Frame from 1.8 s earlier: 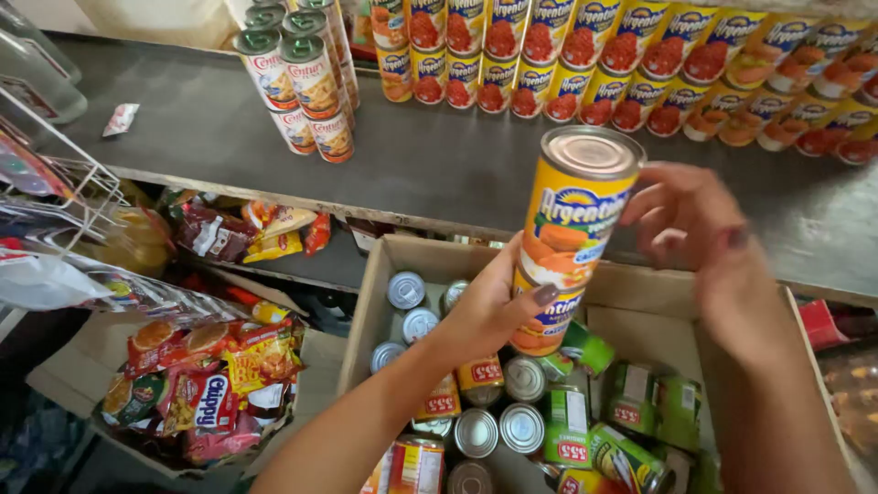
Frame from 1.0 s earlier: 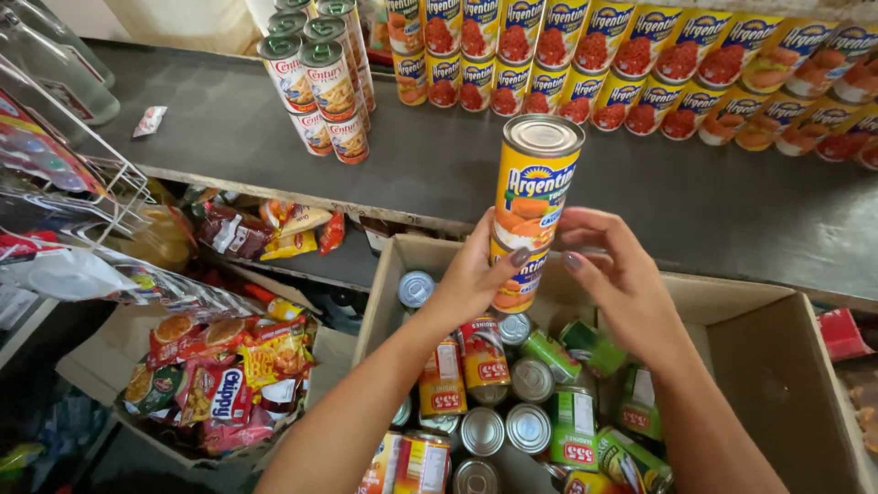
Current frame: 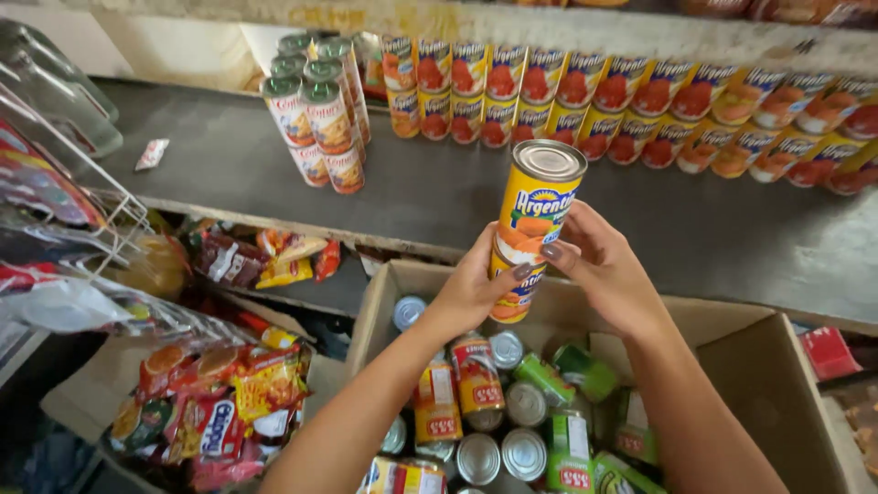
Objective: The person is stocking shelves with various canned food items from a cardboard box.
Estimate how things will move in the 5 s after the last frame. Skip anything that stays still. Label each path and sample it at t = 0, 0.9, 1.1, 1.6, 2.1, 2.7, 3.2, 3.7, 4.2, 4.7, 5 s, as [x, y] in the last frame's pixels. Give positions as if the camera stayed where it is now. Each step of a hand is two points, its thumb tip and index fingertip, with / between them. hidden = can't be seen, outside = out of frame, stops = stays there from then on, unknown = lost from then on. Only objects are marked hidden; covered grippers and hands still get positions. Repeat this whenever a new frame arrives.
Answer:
stack of two yellow Argentina cans: [531, 231] [514, 175] [510, 173] [510, 168] [517, 168] [522, 174] stops
stack of two white Century cans: [333, 137] [333, 137] [333, 137] [333, 137] [333, 137] [333, 137] [333, 137] [329, 143] [304, 158] [303, 158] [252, 168]
left hand: [528, 269]/[526, 230] [505, 210]/[509, 173] [507, 203]/[503, 169] [504, 197]/[500, 164] [499, 192]/[503, 164] [388, 117]/[292, 106] [354, 152]/[289, 156] [360, 169]/[316, 168] [338, 183]/[294, 181] [332, 170]/[291, 167] [280, 180]/[245, 179]
right hand: [545, 248]/[537, 209] [524, 193]/[518, 159] [518, 190]/[516, 154] [518, 192]/[515, 167] [522, 194]/[521, 170] [527, 201]/[526, 175] [515, 229]/[526, 198] [512, 231]/[523, 200] stops

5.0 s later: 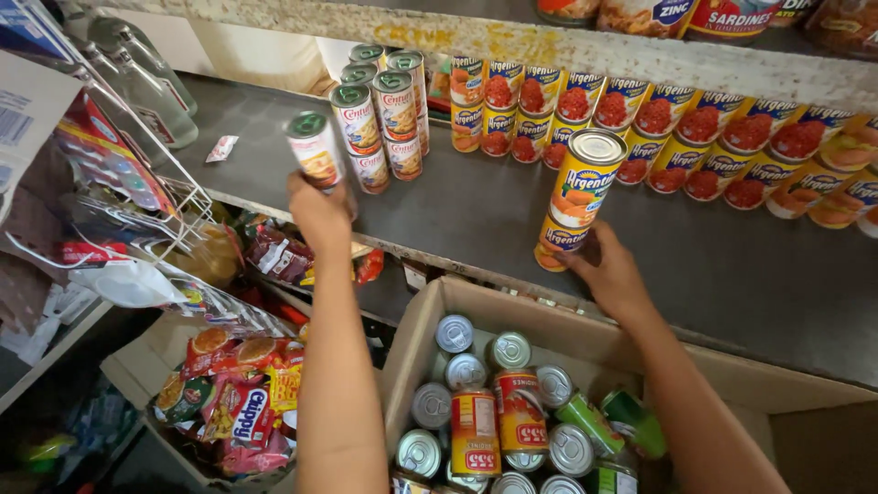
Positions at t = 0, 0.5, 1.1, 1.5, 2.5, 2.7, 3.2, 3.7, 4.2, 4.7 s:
stack of two white Century cans: [320, 165] [278, 144] [270, 147] [270, 147] [270, 147] [270, 147] [270, 147] [270, 147] [264, 153] [263, 152]
stack of two white Century cans: [361, 139] [361, 139] [361, 139] [345, 134] [317, 142] [313, 140] [309, 137] [300, 142] [308, 146] [306, 148]
left hand: [341, 178]/[309, 174] [304, 153]/[271, 150] [360, 147]/[306, 135] [371, 145]/[340, 135] [380, 184]/[384, 162] [354, 175]/[352, 149] [348, 189]/[353, 164] [329, 173]/[214, 161] [327, 157]/[240, 165] [327, 164]/[233, 159]

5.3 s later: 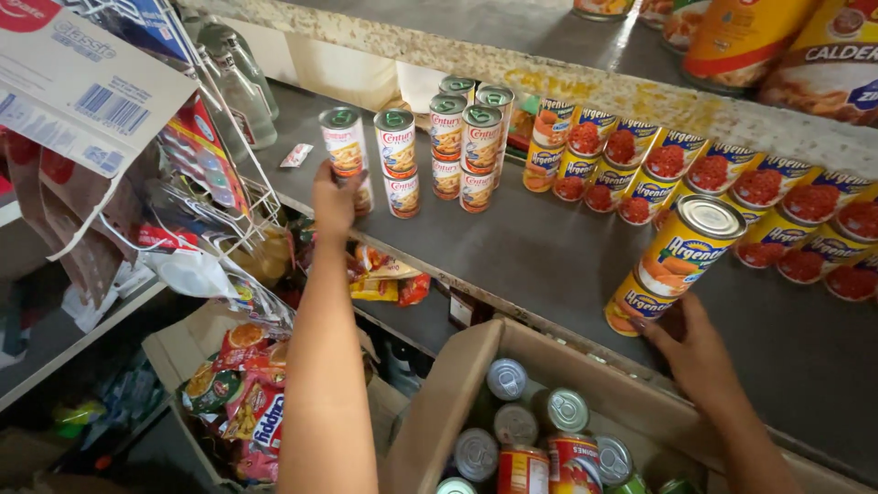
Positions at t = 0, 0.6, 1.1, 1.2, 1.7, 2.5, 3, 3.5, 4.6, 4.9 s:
stack of two white Century cans: [348, 162] [324, 157] stops
stack of two white Century cans: [399, 163] [390, 159] [374, 155] [373, 152] [362, 151] stops
stack of two white Century cans: [447, 147] [447, 147] [447, 147] [447, 147] [447, 147] [438, 144] [410, 140] [404, 143] [407, 132] [407, 132]
left hand: [363, 173]/[350, 163] [415, 174]/[371, 158] [398, 176]/[361, 162] [402, 179]/[360, 163] [418, 191]/[406, 167] [447, 164]/[429, 142] [422, 153]/[405, 142] [435, 183]/[428, 163] [487, 171]/[455, 156] [479, 176]/[451, 166]

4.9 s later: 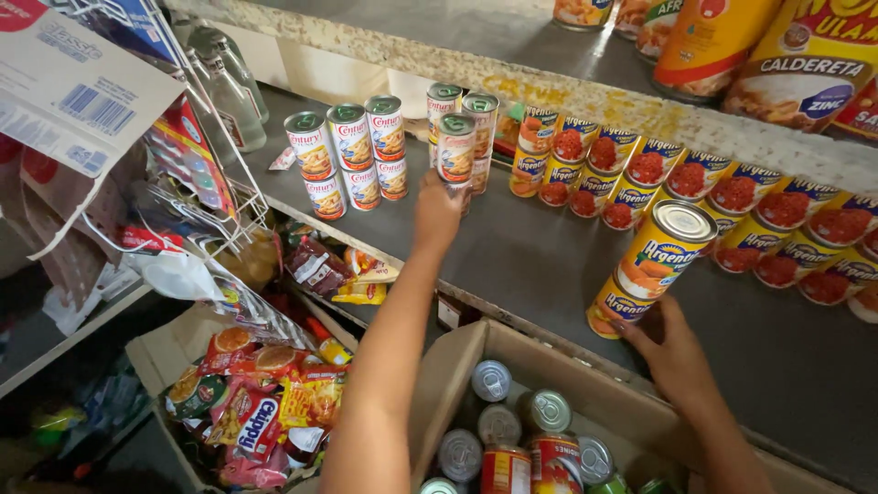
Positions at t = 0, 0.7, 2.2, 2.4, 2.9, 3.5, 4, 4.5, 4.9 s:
stack of two yellow Argentina cans: [648, 270] [642, 271] [648, 269] [643, 271] [644, 263] [538, 191] [483, 137] stops
stack of two white Century cans: [456, 165] [360, 185] [352, 170] stops
stack of two white Century cans: [481, 139] [481, 139] [415, 155] [403, 153] stops
left hand: [469, 185]/[442, 175] [374, 206]/[343, 190] [427, 185]/[395, 180] [460, 209]/[424, 186] [637, 294]/[617, 253] [538, 217]/[526, 189] [484, 158]/[478, 135] [488, 148]/[478, 123] [489, 149]/[473, 127]
right hand: [621, 325]/[635, 299] [615, 325]/[629, 294] [618, 323]/[634, 293] [613, 318]/[639, 294] [608, 317]/[633, 299] [525, 245]/[542, 224] [473, 183]/[488, 169] [479, 170]/[487, 164] [477, 180]/[488, 177]

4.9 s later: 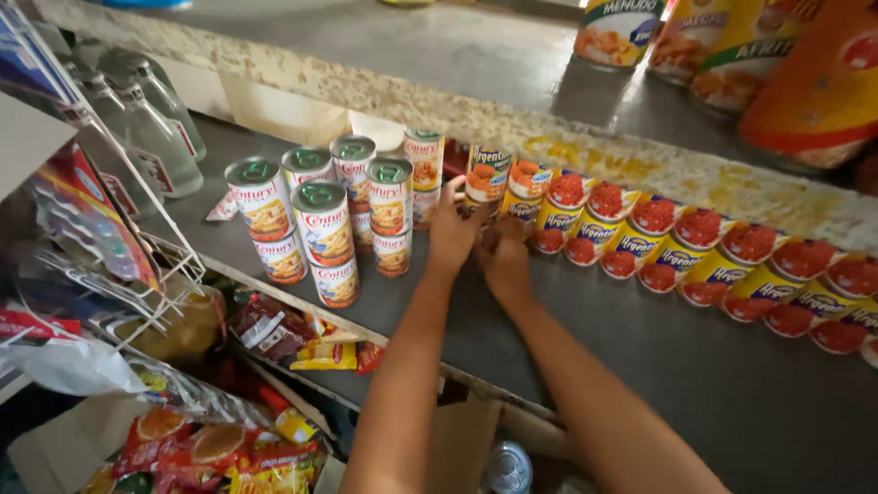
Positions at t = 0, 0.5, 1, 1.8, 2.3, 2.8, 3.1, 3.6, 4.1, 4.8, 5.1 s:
left hand: [493, 206]/[471, 179] [485, 197]/[474, 174] [491, 198]/[484, 176] [488, 201]/[469, 176] [487, 192]/[469, 170] [491, 189]/[471, 166] [490, 187]/[461, 163] [493, 296]/[480, 241] outside outside outside
right hand: [477, 240]/[489, 236] [473, 255]/[481, 232] [479, 264]/[488, 238] [480, 260]/[486, 236] [479, 259]/[491, 231] [480, 250]/[485, 232] [487, 246]/[492, 227] [571, 329]/[568, 300] outside outside outside

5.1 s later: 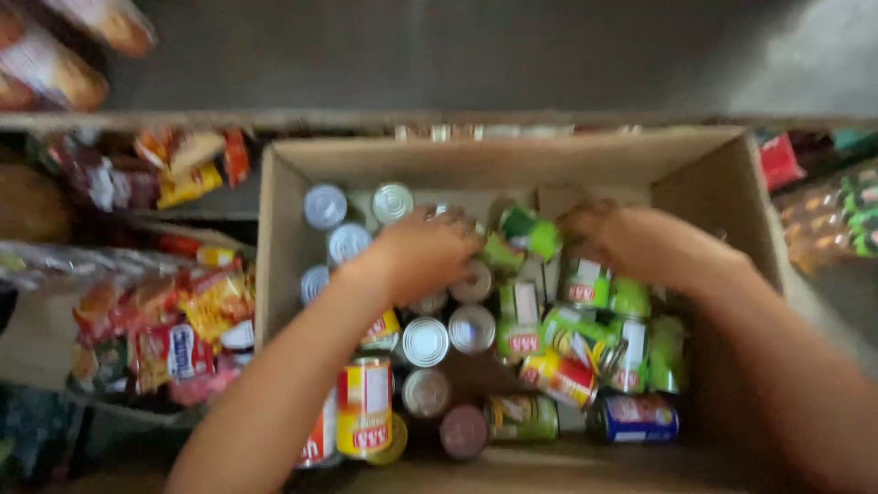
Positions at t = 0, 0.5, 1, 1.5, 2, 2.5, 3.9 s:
green 555 sardines can: [519, 321] [519, 321] [515, 329] [586, 246] [589, 235] hidden [659, 241]
green Fresca sardines can: [583, 339] [583, 339] [583, 339] [583, 339] [583, 339] [583, 339] [591, 376]
red and yellow 555 can: [416, 282] [416, 282] [437, 271] [474, 239] [451, 216] [457, 246] [444, 271]
left hand: [466, 280]/[464, 257] [461, 280]/[463, 258] [432, 298]/[478, 240] [480, 283]/[511, 236] [471, 253]/[494, 253] [464, 289]/[493, 279] [480, 231]/[492, 222]
right hand: [585, 264]/[563, 238] [588, 285]/[573, 251] [528, 365]/[511, 290] [592, 274]/[604, 218] [584, 257]/[597, 194] [564, 262]/[576, 231] [569, 380]/[535, 344]

